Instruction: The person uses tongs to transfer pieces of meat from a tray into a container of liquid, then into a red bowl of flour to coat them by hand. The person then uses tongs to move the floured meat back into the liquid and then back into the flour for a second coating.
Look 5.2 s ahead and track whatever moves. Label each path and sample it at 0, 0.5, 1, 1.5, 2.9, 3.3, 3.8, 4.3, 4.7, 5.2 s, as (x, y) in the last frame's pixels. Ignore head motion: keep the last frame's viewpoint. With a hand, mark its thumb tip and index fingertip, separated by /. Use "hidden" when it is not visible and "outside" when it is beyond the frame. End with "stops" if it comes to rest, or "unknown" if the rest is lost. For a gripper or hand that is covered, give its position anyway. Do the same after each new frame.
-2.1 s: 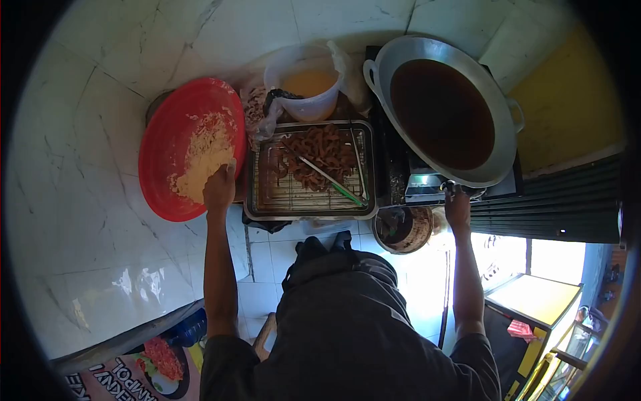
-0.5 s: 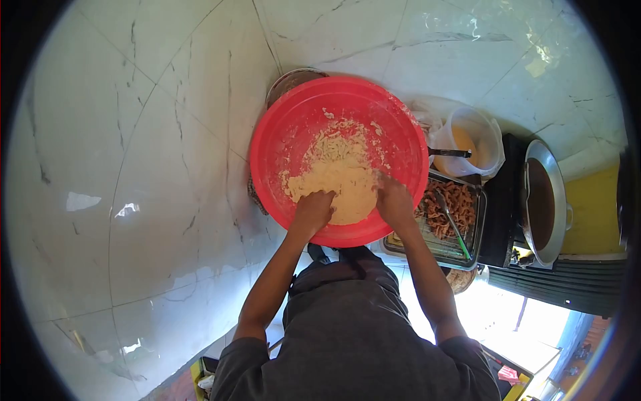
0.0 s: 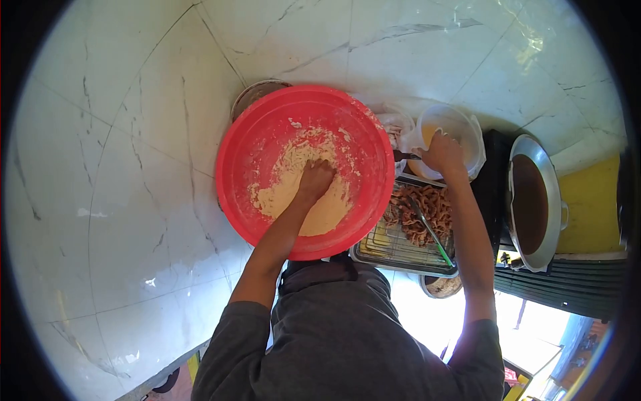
black tongs: (409, 156) (412, 154) (387, 153) (339, 184) (440, 152) (442, 146) (438, 153) (446, 140) (445, 140) (405, 136)
left hand: (328, 178)/(329, 172) (319, 172)/(322, 165) (299, 172)/(304, 165) (301, 165)/(305, 160) (287, 177)/(286, 167) (288, 176)/(287, 165) (290, 178)/(289, 168) (292, 176)/(292, 173) (291, 176)/(292, 174) (288, 173)/(289, 168)
right hand: (418, 150)/(436, 138) (417, 162)/(432, 153) (392, 181)/(398, 158) (350, 204)/(356, 185) (445, 158)/(454, 152) (449, 159)/(458, 154) (446, 157)/(452, 153) (448, 160)/(459, 151) (447, 159)/(459, 152) (412, 154)/(423, 142)

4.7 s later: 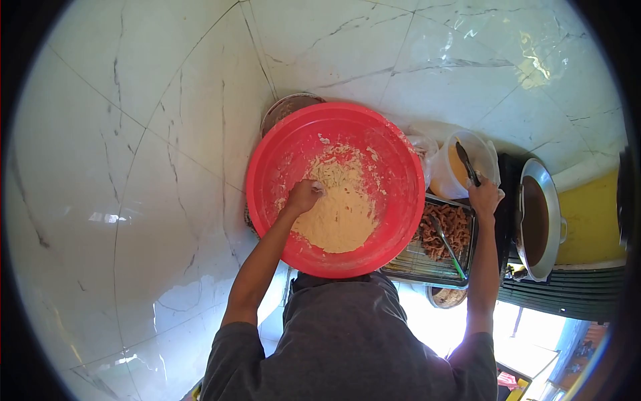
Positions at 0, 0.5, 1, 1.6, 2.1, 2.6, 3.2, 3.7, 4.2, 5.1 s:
black tongs: (468, 164) (440, 162) (371, 223) (362, 202) (392, 184) (462, 166) stops
left hand: (321, 193)/(322, 190) (318, 189)/(317, 185) (318, 191)/(318, 186) (327, 188)/(329, 186) (325, 181)/(323, 171) (335, 179)/(331, 171) (312, 194)/(314, 189) (313, 195)/(310, 190) (311, 193)/(307, 189) (308, 191)/(308, 190)
right hand: (470, 183)/(480, 176) (449, 181)/(456, 169) (386, 235)/(390, 221) (375, 219)/(380, 201) (403, 202)/(409, 186) (464, 178)/(475, 173) (465, 177)/(473, 170) (467, 180)/(476, 176) stops

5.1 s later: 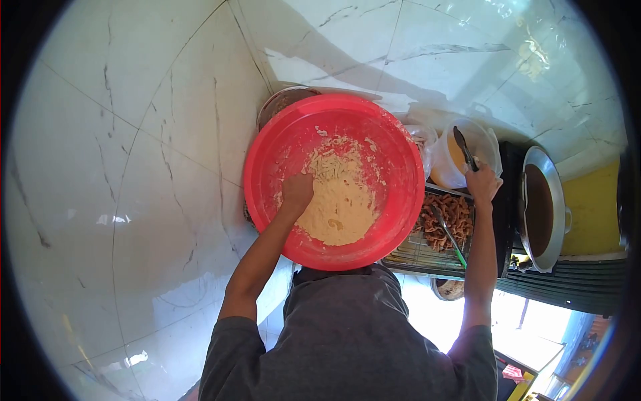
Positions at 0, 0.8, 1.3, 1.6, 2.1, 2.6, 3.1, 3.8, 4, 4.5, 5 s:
black tongs: (466, 151) (396, 184) (365, 204) (360, 198) (382, 182) (471, 147) (429, 136) (476, 142) (475, 156) (464, 159) (468, 155)
left hand: (306, 184)/(306, 183) (307, 185)/(305, 182) (315, 188)/(315, 184) (327, 188)/(331, 187) (316, 177)/(315, 168) (322, 176)/(323, 169) (315, 175)/(314, 166) (318, 178)/(316, 172) (318, 179)/(316, 173) stops
right hand: (467, 168)/(477, 163) (410, 198)/(413, 185) (382, 219)/(383, 204) (375, 214)/(378, 198) (393, 196)/(398, 183) (471, 164)/(484, 159) (449, 147)/(448, 137) (491, 157)/(493, 148) (489, 166)/(493, 161) (474, 170)/(479, 163) (472, 171)/(481, 164)

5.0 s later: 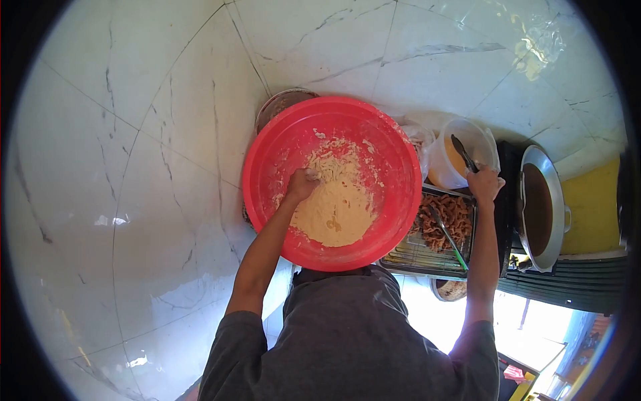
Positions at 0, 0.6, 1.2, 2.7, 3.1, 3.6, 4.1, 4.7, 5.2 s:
black tongs: (465, 155) (466, 156) (379, 202) (447, 149) (463, 158) (456, 161) (465, 151) (465, 152) (456, 159)
left hand: (321, 182)/(314, 174) (318, 182)/(314, 176) (319, 182)/(316, 177) (336, 176)/(335, 170) (329, 174)/(326, 159) (307, 178)/(305, 168) (319, 178)/(317, 174) (317, 177)/(315, 173) (320, 178)/(320, 180)
right hand: (469, 171)/(479, 164) (470, 174)/(481, 167) (393, 214)/(395, 199) (442, 167)/(454, 160) (469, 172)/(477, 167) (466, 169)/(473, 164) (471, 168)/(476, 162) (467, 169)/(476, 165) (466, 168)/(471, 162)

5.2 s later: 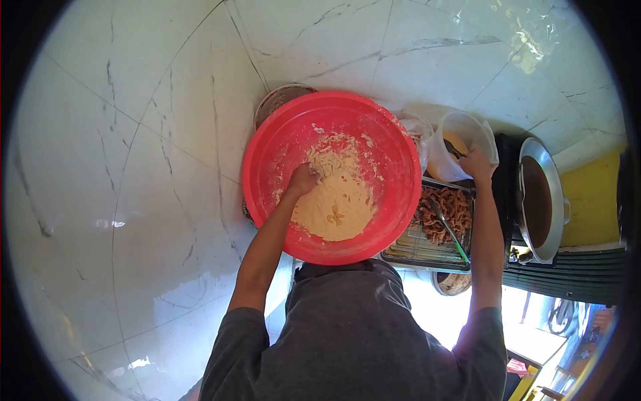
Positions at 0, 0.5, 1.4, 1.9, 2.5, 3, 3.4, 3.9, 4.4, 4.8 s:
black tongs: (455, 151) (461, 146) (460, 132) (360, 213) (358, 187) (398, 154) (464, 144) (455, 155) (460, 144) (463, 142)
left hand: (319, 173)/(319, 174) (320, 174)/(319, 173) (318, 175)/(318, 172) (323, 175)/(322, 173) (330, 175)/(332, 173) (307, 167)/(305, 159) (312, 164)/(311, 154) (311, 162)/(308, 153) (320, 162)/(314, 156) (312, 152)/(310, 148)
right hand: (465, 160)/(470, 155) (466, 162)/(473, 158) (458, 151)/(467, 146) (382, 219)/(382, 210) (373, 201)/(380, 188) (407, 172)/(415, 159) (465, 161)/(475, 159) (463, 161)/(471, 156) (464, 160)/(474, 154) (465, 160)/(476, 155)

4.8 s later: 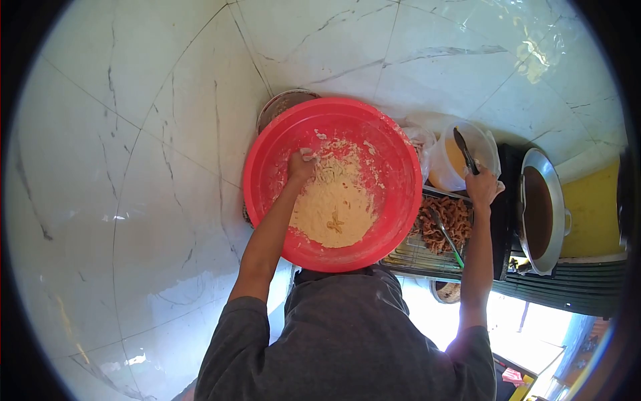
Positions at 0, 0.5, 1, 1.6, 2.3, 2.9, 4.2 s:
black tongs: (466, 152) (464, 156) (464, 149) (357, 222) (362, 193) (383, 174) (464, 154)
left hand: (314, 158)/(312, 153) (315, 165)/(317, 163) (314, 171)/(315, 168) (317, 168)/(319, 167) (324, 169)/(325, 167) (313, 172)/(316, 167) (316, 175)/(313, 171)
right hand: (467, 171)/(478, 166) (467, 175)/(477, 170) (466, 168)/(475, 164) (378, 228)/(378, 217) (377, 209)/(382, 196) (393, 192)/(400, 177) (467, 170)/(477, 163)

